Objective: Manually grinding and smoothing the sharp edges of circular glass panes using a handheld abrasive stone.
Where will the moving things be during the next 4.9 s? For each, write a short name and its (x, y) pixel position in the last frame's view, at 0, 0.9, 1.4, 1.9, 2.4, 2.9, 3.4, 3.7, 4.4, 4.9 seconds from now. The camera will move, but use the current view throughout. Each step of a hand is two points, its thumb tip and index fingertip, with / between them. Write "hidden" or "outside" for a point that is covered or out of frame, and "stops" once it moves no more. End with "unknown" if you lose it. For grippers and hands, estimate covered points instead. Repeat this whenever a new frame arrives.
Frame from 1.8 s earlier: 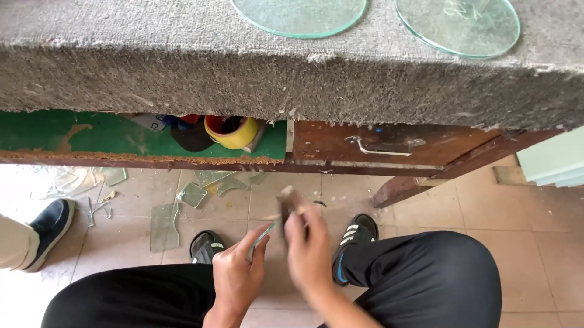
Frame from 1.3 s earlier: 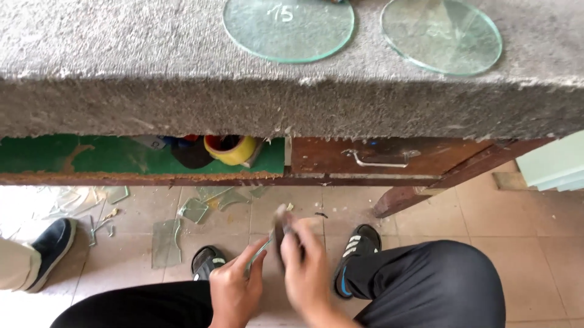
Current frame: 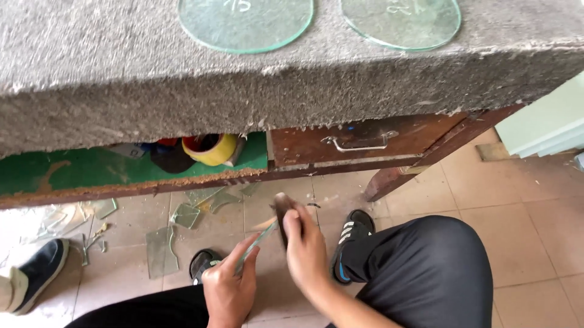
round glass pane: (255, 244) (256, 243) (258, 241) (257, 243) (253, 240) (264, 231) (261, 235) (254, 243) (252, 250) (254, 244)
half-round abrasive stone: (284, 219) (286, 214) (288, 210) (288, 213) (317, 217) (313, 207) (310, 199) (313, 209) (263, 230) (270, 217)
left hand: (253, 250)/(256, 237) (256, 249)/(258, 234) (254, 248)/(257, 236) (254, 247)/(257, 235) (234, 236)/(239, 225) (242, 238)/(244, 238) (254, 238)/(260, 226) (248, 240)/(253, 225) (259, 244)/(263, 231) (259, 247)/(262, 231)
right hand: (291, 213)/(282, 198) (290, 213)/(282, 197) (293, 210)/(287, 203) (293, 212)/(285, 196) (332, 195)/(314, 196) unknown

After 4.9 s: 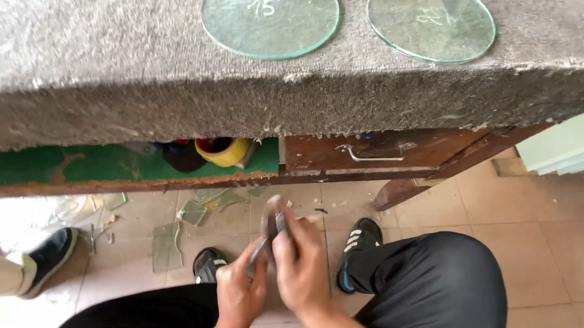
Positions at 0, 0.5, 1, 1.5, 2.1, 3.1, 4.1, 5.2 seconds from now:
round glass pane: (258, 251) (245, 243) (253, 237) (261, 238) (267, 245) (250, 239) (235, 236) (216, 234)
half-round abrasive stone: (276, 226) (328, 216) (326, 219) (309, 222) (299, 209) (316, 224) (315, 225) (300, 234)
left hand: (263, 254)/(267, 238) (222, 244)/(225, 225) (237, 249)/(230, 237) (256, 250)/(252, 228) (269, 253)/(269, 237) (232, 247)/(222, 221) (203, 245)/(208, 217) (206, 256)/(184, 234)
right hand: (291, 227)/(283, 214) (343, 193)/(342, 190) (341, 199)/(322, 188) (316, 209)/(308, 194) (307, 212)/(301, 195) (329, 202)/(329, 201) (329, 200)/(307, 207) (322, 217)/(298, 208)

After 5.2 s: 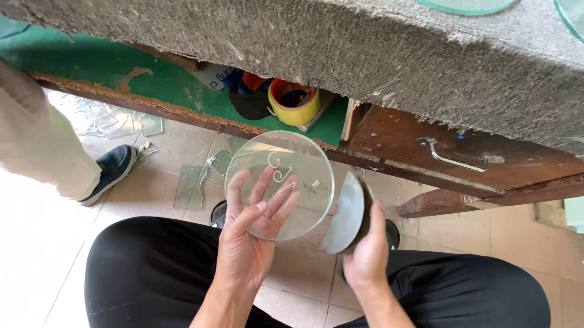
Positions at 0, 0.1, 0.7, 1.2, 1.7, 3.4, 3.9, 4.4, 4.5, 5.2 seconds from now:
round glass pane: (279, 186) (279, 186) (303, 195) (306, 202) (309, 210) hidden hidden (306, 203) (304, 210) (302, 209)
half-round abrasive stone: (348, 213) (342, 217) (355, 214) (360, 196) (364, 201) hidden hidden (368, 191) (358, 204) (374, 205)
left hand: (266, 204)/(247, 176) (268, 201)/(249, 177) (298, 215)/(269, 174) (301, 221)/(279, 182) (307, 227)/(295, 189) unknown
right hand: (379, 203)/(350, 187) (375, 208)/(348, 192) (375, 218)/(354, 197) (373, 200)/(364, 183) (378, 197)/(369, 181) unknown

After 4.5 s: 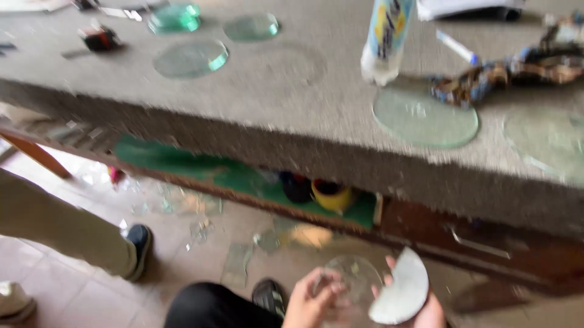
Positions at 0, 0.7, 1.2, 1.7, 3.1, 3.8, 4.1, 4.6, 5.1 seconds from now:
round glass pane: (349, 287) (348, 281) (344, 283) (341, 293) (345, 295) (343, 297) (336, 299) (356, 302) (354, 288)
half-round abrasive stone: (401, 288) (414, 284) (399, 286) (373, 288) (374, 282) (373, 282) (367, 296) (428, 285) (405, 285)
left hand: (341, 284)/(339, 281) (344, 288)/(353, 272) (341, 286)/(347, 276) (333, 293)/(354, 275) (341, 298)/(353, 284) (340, 301)/(350, 286) (336, 302)/(345, 288) (351, 293)/(356, 283) (350, 288)/(355, 279)
right hand: (418, 274)/(406, 254) (448, 270)/(404, 255) (415, 279)/(390, 265) (372, 294)/(373, 263) (378, 277)/(372, 266) (378, 282)/(374, 266) (368, 297)/(369, 271) (437, 277)/(429, 258) (414, 283)/(408, 258)

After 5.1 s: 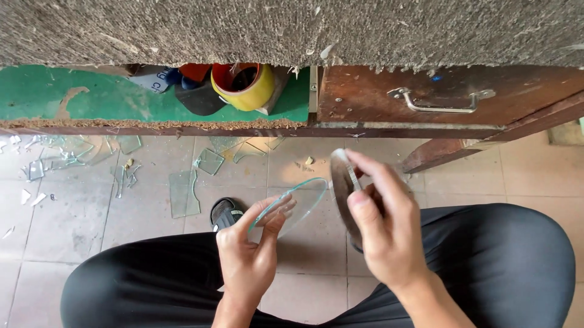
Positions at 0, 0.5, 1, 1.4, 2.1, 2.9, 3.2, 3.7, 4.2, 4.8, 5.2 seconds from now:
round glass pane: (287, 210) (284, 221) (286, 216) (274, 221) (274, 221) (285, 212) (270, 227) (285, 212) (289, 213) (284, 211) (284, 208)
half-round abrasive stone: (346, 196) (311, 209) (310, 197) (295, 222) (292, 223) (314, 191) (291, 234) (314, 202) (324, 187) (400, 164) (371, 201)
left hand: (281, 212)/(287, 198) (268, 230)/(292, 205) (265, 226)/(289, 203) (265, 226)/(283, 201) (262, 230)/(282, 207) (276, 217)/(289, 201) (275, 230)/(284, 214) (267, 224)/(291, 202) (283, 214)/(296, 201) (272, 212)/(278, 195) (256, 206)/(252, 175)
right hand: (356, 193)/(348, 156) (313, 219)/(312, 178) (317, 196)/(309, 170) (303, 220)/(301, 181) (292, 235)/(291, 192) (317, 189)/(313, 162) (290, 248)/(287, 198) (320, 204)/(312, 182) (329, 182)/(324, 156) (414, 150)/(398, 124) (391, 167)/(346, 151)

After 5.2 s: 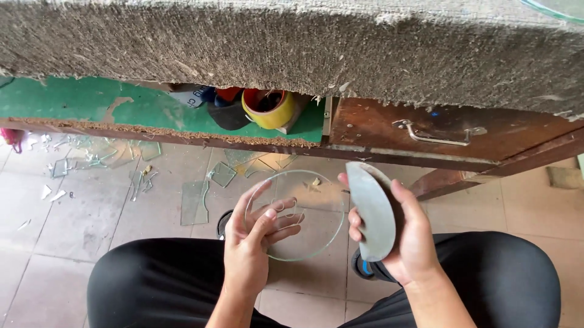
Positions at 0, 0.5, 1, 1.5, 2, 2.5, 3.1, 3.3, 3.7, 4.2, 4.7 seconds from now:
round glass pane: (295, 215) (302, 218) (303, 220) (300, 223) (154, 107) outside stops
half-round abrasive stone: (373, 211) (368, 216) (371, 217) (372, 219) (372, 189) (371, 184) (362, 190) (363, 202) (334, 213) (334, 218) (330, 210)
Revive plastic bottle: hidden hidden hidden hidden outside outside outside outside (290, 300) (246, 201) outside
left hand: (273, 208)/(270, 182) (280, 212)/(270, 178) (280, 212)/(269, 184) (281, 216)/(268, 190) (93, 107)/outside outside outside outside (326, 279)/(305, 316) (285, 164)/(279, 193) outside
right hand: (392, 182)/(354, 168) (386, 187)/(346, 176) (393, 189)/(347, 177) (394, 191)/(352, 178) (394, 171)/(348, 169) (395, 170)/(349, 171) (383, 163)/(341, 171) (387, 167)/(342, 175) (351, 179)/(308, 188) (352, 183)/(313, 192) (345, 178)/(310, 202)

